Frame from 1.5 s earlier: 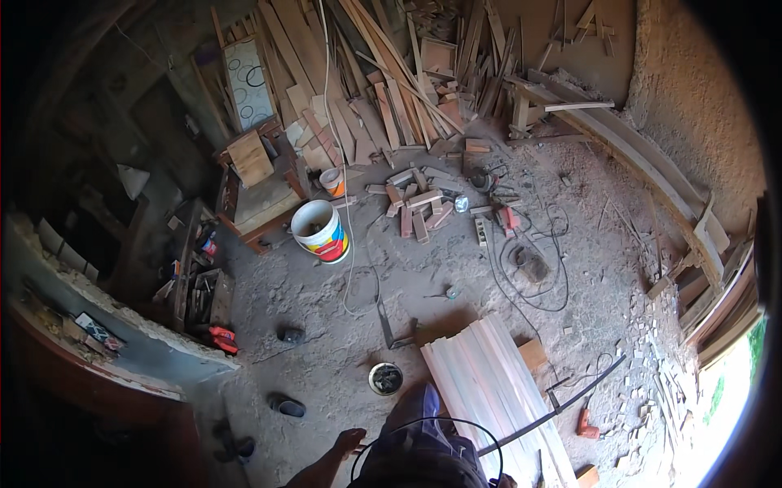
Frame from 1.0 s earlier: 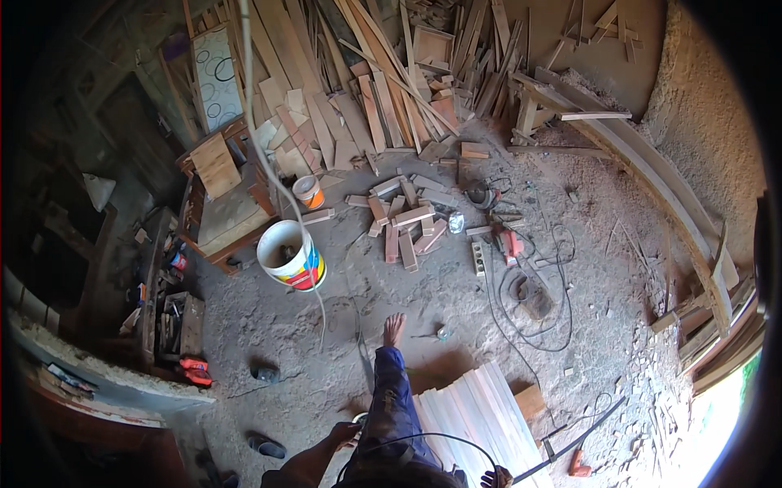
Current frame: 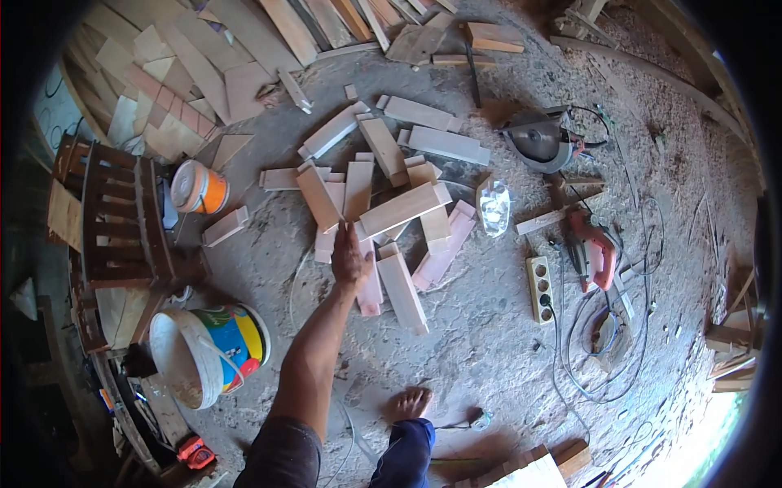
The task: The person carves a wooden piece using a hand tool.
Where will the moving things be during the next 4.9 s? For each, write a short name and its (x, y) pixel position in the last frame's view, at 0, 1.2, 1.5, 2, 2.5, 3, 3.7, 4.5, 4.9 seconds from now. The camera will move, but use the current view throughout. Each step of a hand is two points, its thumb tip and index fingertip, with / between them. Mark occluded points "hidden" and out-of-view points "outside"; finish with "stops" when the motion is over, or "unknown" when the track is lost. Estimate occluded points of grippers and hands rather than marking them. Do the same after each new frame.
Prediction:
pale wooden block with tenons: (401, 210) (429, 294) (415, 316) (408, 312) outside outside outside (486, 464) (490, 360)
left hand: (373, 254)/(351, 222) (429, 302)/(438, 286) (407, 331)/(406, 315) (421, 332)/(402, 328) outside outside outside outside/(424, 482) (363, 372)/(363, 371)
right hand: outside outside outside outside outside outside outside (483, 486)/(490, 478) (493, 382)/(498, 365)

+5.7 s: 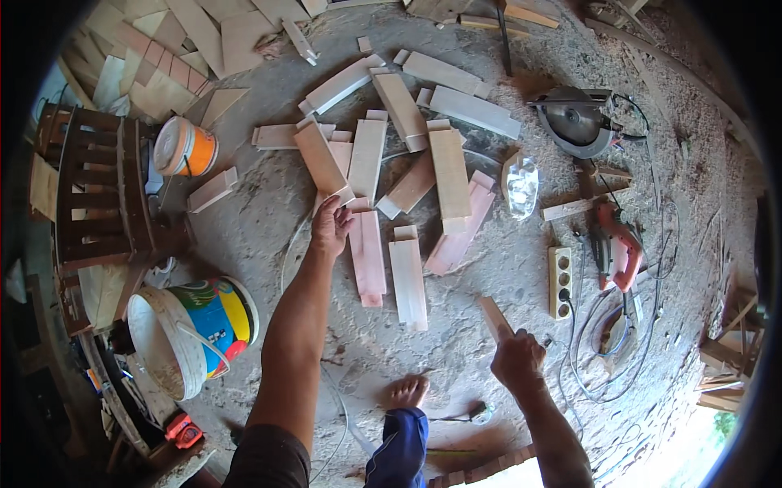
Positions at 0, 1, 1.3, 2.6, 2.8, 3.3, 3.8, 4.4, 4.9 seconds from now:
reddish-brown wooden block with tenons: (323, 162) (319, 318) (436, 457) outside outside outside outside hidden hidden
left hand: (335, 199)/(334, 200) (319, 364)/(329, 371) (372, 480)/(387, 469) outside outside outside unknown
right hand: (504, 349)/(506, 337) (496, 353)/(510, 331) (469, 451)/(470, 413) outside outside outside outside outside outside

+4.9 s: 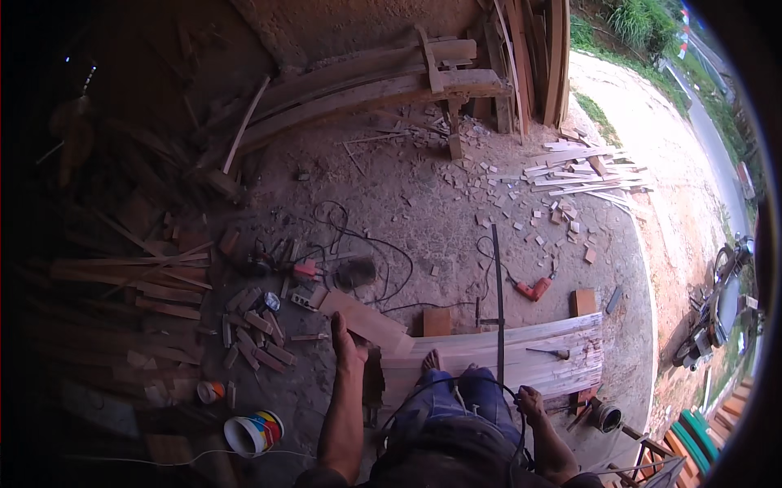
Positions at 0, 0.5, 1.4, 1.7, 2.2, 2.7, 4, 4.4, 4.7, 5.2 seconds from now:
reddish-brown wooden block with tenons: (364, 321) (407, 270) (448, 119) (462, 89) (470, 81) (472, 79) (474, 93) (468, 91) stops
left hand: (334, 316)/(345, 307) (386, 261)/(385, 252) (444, 112)/(441, 116) (459, 81)/(459, 85) (474, 79)/(473, 77) (477, 81)/(473, 79) (493, 93)/(493, 87) stops
right hand: (519, 390)/(519, 388) (533, 391)/(531, 391) (539, 258)/(537, 265) (550, 176)/(550, 181) (486, 69)/(484, 67) (471, 74)/(468, 69) (518, 84)/(525, 78) (514, 86)/(522, 82) (515, 88)/(523, 84) (514, 80)/(522, 76)

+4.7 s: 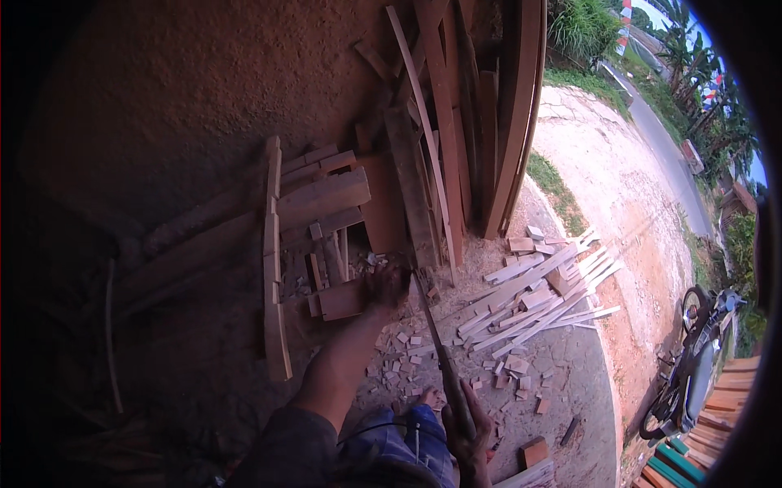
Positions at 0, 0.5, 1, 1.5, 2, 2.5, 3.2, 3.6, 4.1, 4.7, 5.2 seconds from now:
reddish-brown wooden block with tenons: (360, 295) (359, 299) (359, 301) (357, 300) (353, 301) (354, 300) (360, 313) (365, 317) (355, 317) stops
hand saw with wooden handle: (442, 354) (441, 350) (453, 359) (437, 320) (423, 291) (456, 353) (452, 339) (440, 296) (439, 317) (418, 293) (424, 295)
left hand: (408, 287)/(403, 271) (403, 282)/(400, 277) (401, 285)/(401, 278) (398, 288)/(398, 279) (401, 283)/(397, 282) (405, 279)/(397, 277) (412, 287)/(404, 282) (415, 296)/(411, 290) (409, 292)/(404, 285) (407, 297)/(395, 283) (405, 292)/(397, 282)
right hand: (443, 411)/(465, 383) (442, 408)/(465, 379) (460, 426)/(474, 398) (445, 376)/(460, 349) (432, 342)/(444, 316) (480, 423)/(491, 389) (463, 390)/(475, 356) (448, 343)/(461, 318) (450, 372)/(461, 343) (434, 349)/(445, 319) (434, 351)/(444, 320)

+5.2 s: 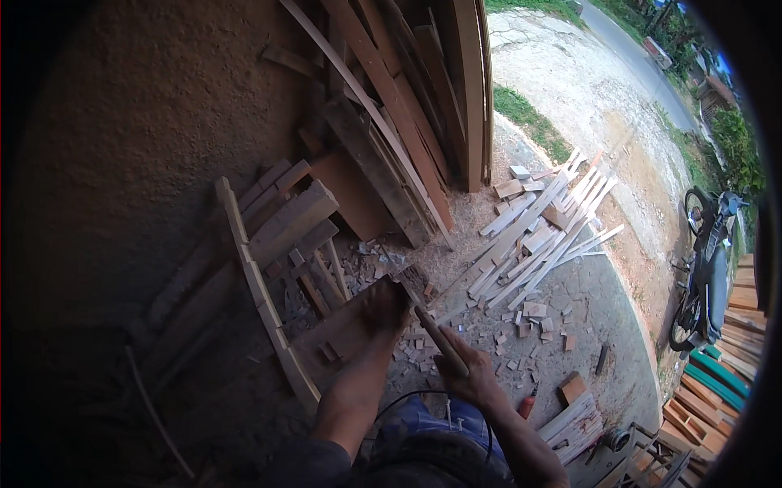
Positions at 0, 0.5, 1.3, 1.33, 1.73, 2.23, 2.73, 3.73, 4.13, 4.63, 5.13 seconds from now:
reddish-brown wooden block with tenons: (362, 329) (362, 326) (364, 331) (366, 331) (363, 332) (356, 306) (371, 322) (362, 328) stops
hand saw with wooden handle: (422, 314) (427, 317) (462, 359) (473, 369) (478, 370) (498, 347) (484, 366) (456, 366) (441, 340) (426, 319) (424, 316)
left hand: (406, 291)/(395, 282) (408, 290)/(394, 279) (405, 298)/(394, 288) (405, 298)/(395, 290) (394, 283)/(386, 284) (297, 297)/(299, 296) (414, 335)/(407, 306) (404, 297)/(394, 281) (405, 300)/(395, 284) stops
right hand: (444, 367)/(448, 334) (448, 372)/(453, 337) (484, 403)/(486, 371) (498, 418)/(502, 386) (501, 414)/(505, 384) (520, 410)/(532, 379) (502, 414)/(513, 385) (478, 430)/(484, 398) (463, 404)/(470, 370) (443, 372)/(448, 337) (441, 367)/(443, 333)

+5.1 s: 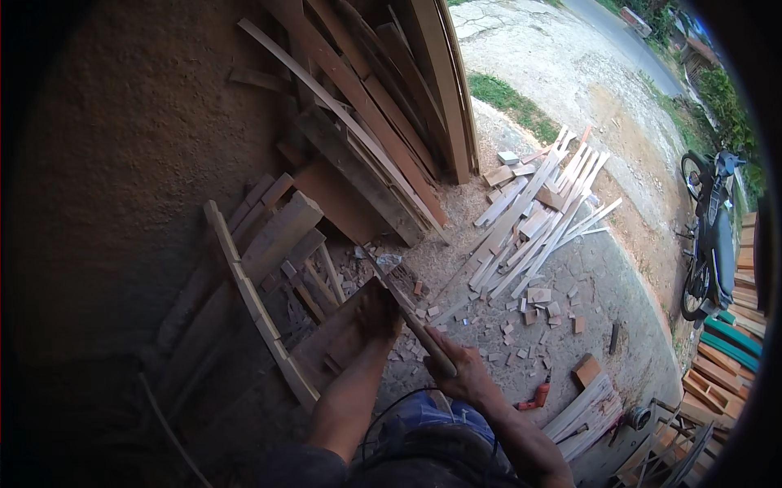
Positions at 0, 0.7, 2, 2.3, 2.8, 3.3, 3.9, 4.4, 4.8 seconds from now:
reddish-brown wooden block with tenons: (358, 335) (365, 342) (355, 339) (361, 338) (361, 334) (359, 335) (359, 337) (360, 336) (387, 300)
hand saw with wooden handle: (408, 315) (425, 321) (395, 302) (445, 349) (439, 338) (434, 328) (409, 310) (420, 318) (541, 329)
right hand: (431, 364)/(429, 330) (449, 373)/(449, 339) (421, 348)/(418, 314) (485, 412)/(483, 377) (479, 394)/(476, 361) (473, 385)/(468, 353) (434, 349)/(427, 316) (446, 363)/(441, 331) (522, 374)/(549, 348)

